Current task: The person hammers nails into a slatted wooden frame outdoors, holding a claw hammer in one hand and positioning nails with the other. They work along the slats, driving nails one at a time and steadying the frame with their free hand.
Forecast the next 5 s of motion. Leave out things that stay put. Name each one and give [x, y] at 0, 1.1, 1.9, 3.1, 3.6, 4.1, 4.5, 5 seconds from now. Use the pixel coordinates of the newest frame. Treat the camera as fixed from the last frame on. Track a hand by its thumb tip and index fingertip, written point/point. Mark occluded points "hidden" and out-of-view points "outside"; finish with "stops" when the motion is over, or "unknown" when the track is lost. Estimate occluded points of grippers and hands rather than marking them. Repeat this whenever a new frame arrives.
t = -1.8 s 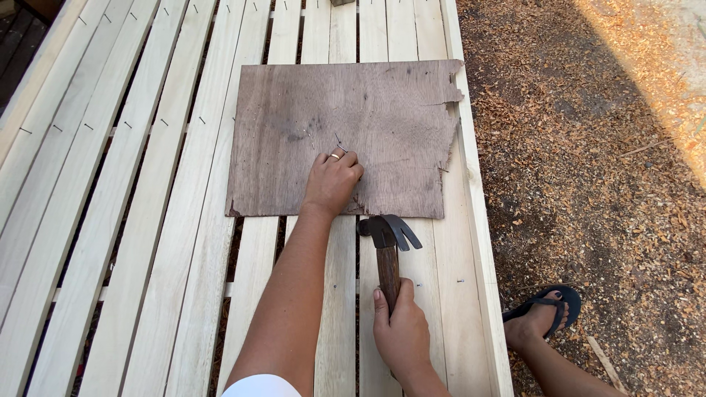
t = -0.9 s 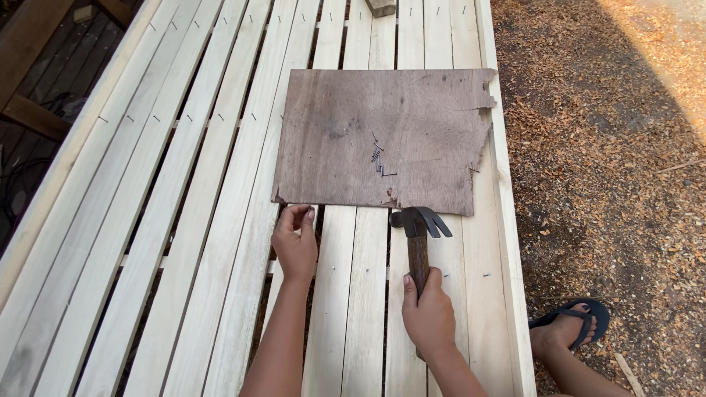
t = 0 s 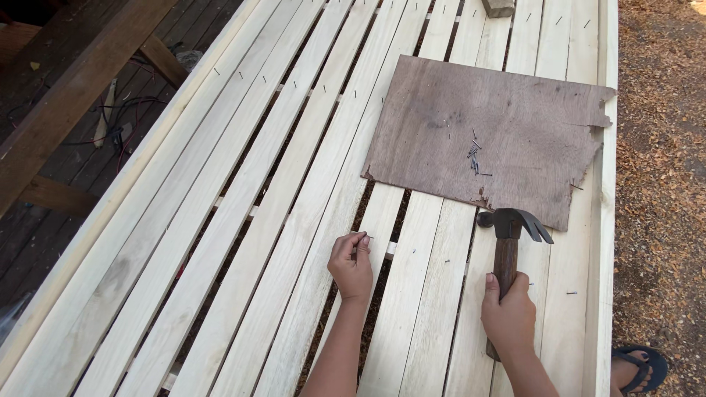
claw hammer: [505, 256] [501, 261] [399, 261] [429, 256] [409, 254] [410, 253] [407, 255] [412, 255]
left hand: [364, 237]/[365, 235] [365, 240]/[365, 237] [368, 244]/[368, 243] [368, 273]/[371, 265] stops
right hand: [490, 276]/[505, 282] [480, 289]/[497, 282] [399, 296]/[410, 269] [426, 300]/[440, 283] [410, 288]/[423, 280] [412, 291]/[425, 285] stops

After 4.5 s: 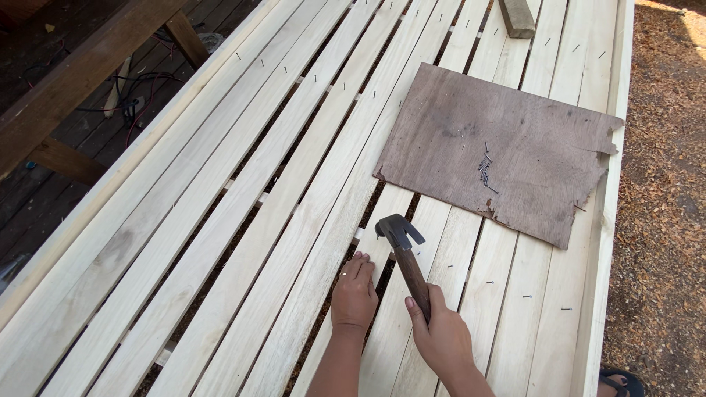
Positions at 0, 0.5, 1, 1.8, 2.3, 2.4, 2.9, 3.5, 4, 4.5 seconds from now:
claw hammer: [408, 262] [414, 263] [402, 267] [401, 265] [474, 258] [471, 259] [477, 260] [525, 266] [509, 263] [429, 268]
small steel nail: hidden hidden hidden hidden hidden hidden hidden hidden [420, 218] [327, 245]
left hand: [365, 278]/[372, 267] [367, 275]/[371, 267] [367, 275]/[371, 265] [364, 275]/[369, 266] [379, 277]/[360, 252] [379, 273]/[356, 247] [405, 252]/[403, 239] [472, 205]/[476, 202] [418, 220]/[420, 213] [323, 247]/[323, 243]
right hand: [410, 299]/[423, 293] [412, 300]/[424, 294] [406, 301]/[420, 298] [407, 301]/[419, 298] [464, 291]/[467, 297] [462, 291]/[465, 297] [466, 292]/[463, 294] [504, 290]/[498, 304] [489, 289]/[483, 302] [424, 304]/[421, 310]

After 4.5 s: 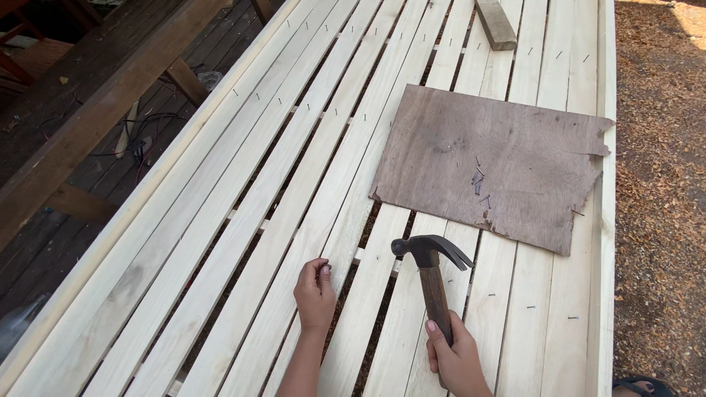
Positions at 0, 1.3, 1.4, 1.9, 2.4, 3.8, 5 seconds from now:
claw hammer: [431, 282] [394, 262] [394, 262] [391, 263] [390, 264] [389, 266] [383, 268]
small steel nail: [329, 266] [334, 239] [336, 239] [338, 240] stops
left hand: [325, 268]/[325, 264] [338, 240]/[337, 239] [341, 241]/[340, 242] [342, 242]/[342, 243] [343, 245]/[343, 244] [323, 249]/[325, 237] [318, 255]/[319, 240]
right hand: [428, 320]/[427, 326] [388, 289]/[391, 300] [389, 289]/[391, 300] [385, 291]/[388, 301] [384, 293]/[388, 302] [389, 304]/[403, 309] [381, 300]/[393, 292]

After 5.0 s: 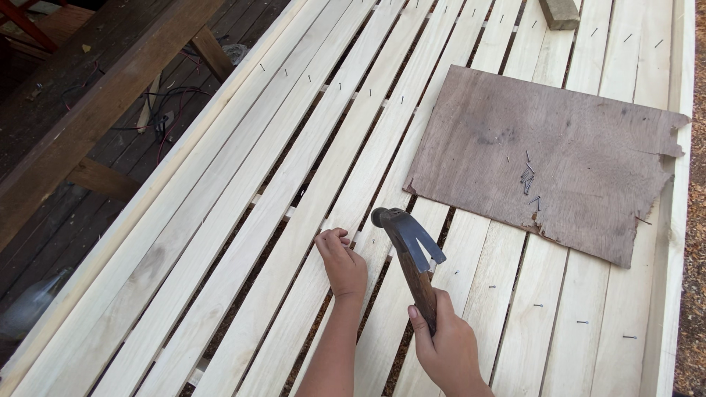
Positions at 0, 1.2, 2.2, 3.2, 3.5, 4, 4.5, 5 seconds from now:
claw hammer: [416, 270] [468, 264] [562, 269] [416, 281] [420, 279] [438, 280] [434, 280] [391, 254]
left hand: [344, 250]/[345, 235] [343, 249]/[346, 235] [508, 215]/[502, 211] [329, 220]/[333, 215] [337, 225]/[336, 220] [337, 225]/[338, 226] [338, 226]/[337, 226] [343, 228]/[341, 228]
right hand: [413, 306]/[425, 296] [464, 307]/[474, 311] [538, 301]/[533, 313] [417, 320]/[420, 315] [419, 322]/[424, 325] [426, 316]/[428, 322] [421, 316]/[424, 324] [397, 297]/[407, 291]

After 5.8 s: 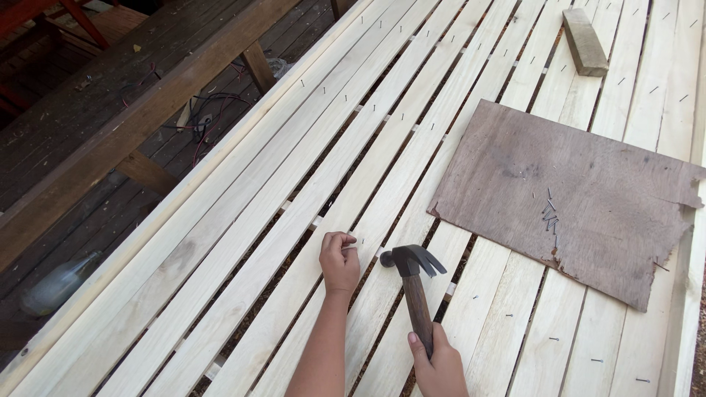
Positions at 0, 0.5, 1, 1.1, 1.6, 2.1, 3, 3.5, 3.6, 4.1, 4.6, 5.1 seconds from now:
claw hammer: [415, 292] [413, 297] [403, 263] [393, 263] [401, 259] [400, 266] [550, 293] [608, 325] [603, 321] [599, 331] [665, 362] outside
small steel nail: hidden hidden hidden hidden hidden hidden hidden hidden hidden [518, 255] [608, 329] outside
left hand: [350, 245]/[354, 239] [346, 273]/[350, 256] [348, 274]/[353, 258] [347, 273]/[352, 257] [348, 273]/[353, 257] [348, 273]/[353, 257] [376, 267]/[377, 254] [526, 251]/[536, 248] [521, 252]/[528, 255] [521, 257]/[519, 254] [608, 338]/[614, 337] outside
right hand: [411, 332]/[418, 332] [411, 334]/[420, 329] [397, 298]/[409, 291] [395, 302]/[407, 301] [400, 296]/[413, 295] [399, 298]/[411, 296] [541, 338]/[547, 338] [584, 356]/[579, 368] [579, 354]/[573, 363] [573, 363]/[564, 367] outside outside

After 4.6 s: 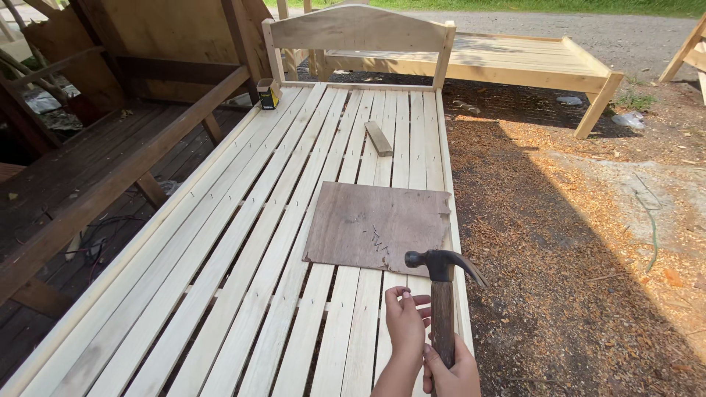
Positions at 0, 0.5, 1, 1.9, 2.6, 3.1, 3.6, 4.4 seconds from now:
claw hammer: [441, 302] [480, 249] [460, 213] [328, 334] outside outside outside outside
small steel nail: [405, 292] [447, 244] [406, 212] outside hidden outside outside outside
left hand: [405, 297]/[410, 296] [448, 245]/[450, 245] [409, 214]/[409, 215] outside unknown
right hand: [425, 349]/[429, 343] [474, 291]/[474, 278] [468, 255]/[461, 255] [342, 394]/[335, 383] outside outside outside outside

